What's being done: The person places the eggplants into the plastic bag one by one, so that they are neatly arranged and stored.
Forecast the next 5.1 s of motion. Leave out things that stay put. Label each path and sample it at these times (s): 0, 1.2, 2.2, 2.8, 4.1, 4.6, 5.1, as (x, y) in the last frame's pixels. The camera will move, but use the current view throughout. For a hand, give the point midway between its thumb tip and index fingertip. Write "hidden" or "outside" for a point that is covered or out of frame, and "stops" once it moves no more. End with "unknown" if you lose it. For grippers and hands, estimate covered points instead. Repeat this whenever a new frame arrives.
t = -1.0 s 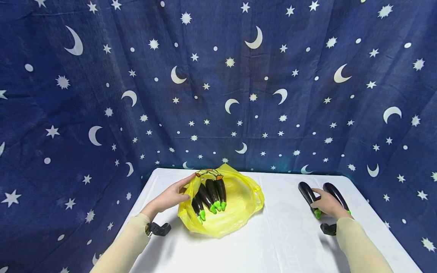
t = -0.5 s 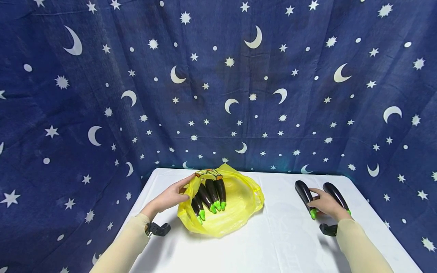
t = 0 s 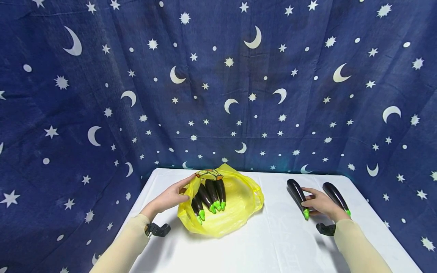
dark purple eggplant with green stem: (298, 196) (277, 191) (264, 193) (256, 194) (234, 199) (229, 194) (228, 191)
right hand: (305, 198) (284, 193) (271, 195) (264, 196) (239, 200) (233, 195) (232, 191)

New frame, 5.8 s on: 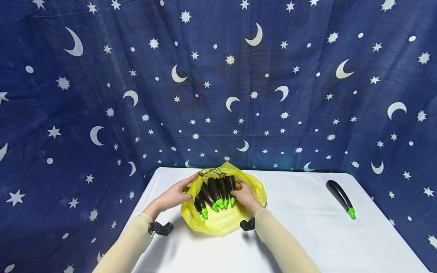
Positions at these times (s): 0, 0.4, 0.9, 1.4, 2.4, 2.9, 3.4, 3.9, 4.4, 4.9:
right hand: (235, 187) (235, 188) (234, 188) (233, 190) (252, 188) (276, 186) (299, 190) (313, 194) (317, 196) (322, 197)

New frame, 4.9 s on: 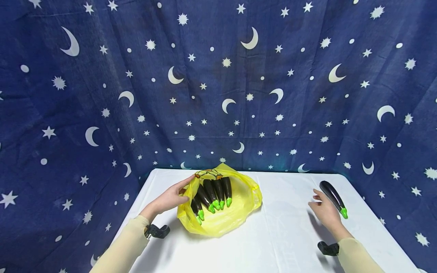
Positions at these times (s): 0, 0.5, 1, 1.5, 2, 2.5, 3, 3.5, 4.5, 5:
right hand: (315, 198) (325, 196) (336, 195) (342, 197) stops

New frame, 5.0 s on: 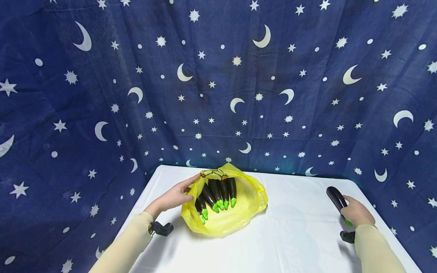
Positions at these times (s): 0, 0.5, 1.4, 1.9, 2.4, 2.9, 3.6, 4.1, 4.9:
dark purple eggplant with green stem: hidden hidden (313, 195) (301, 193) (288, 192) (274, 194) (258, 199) (248, 201) (239, 195)

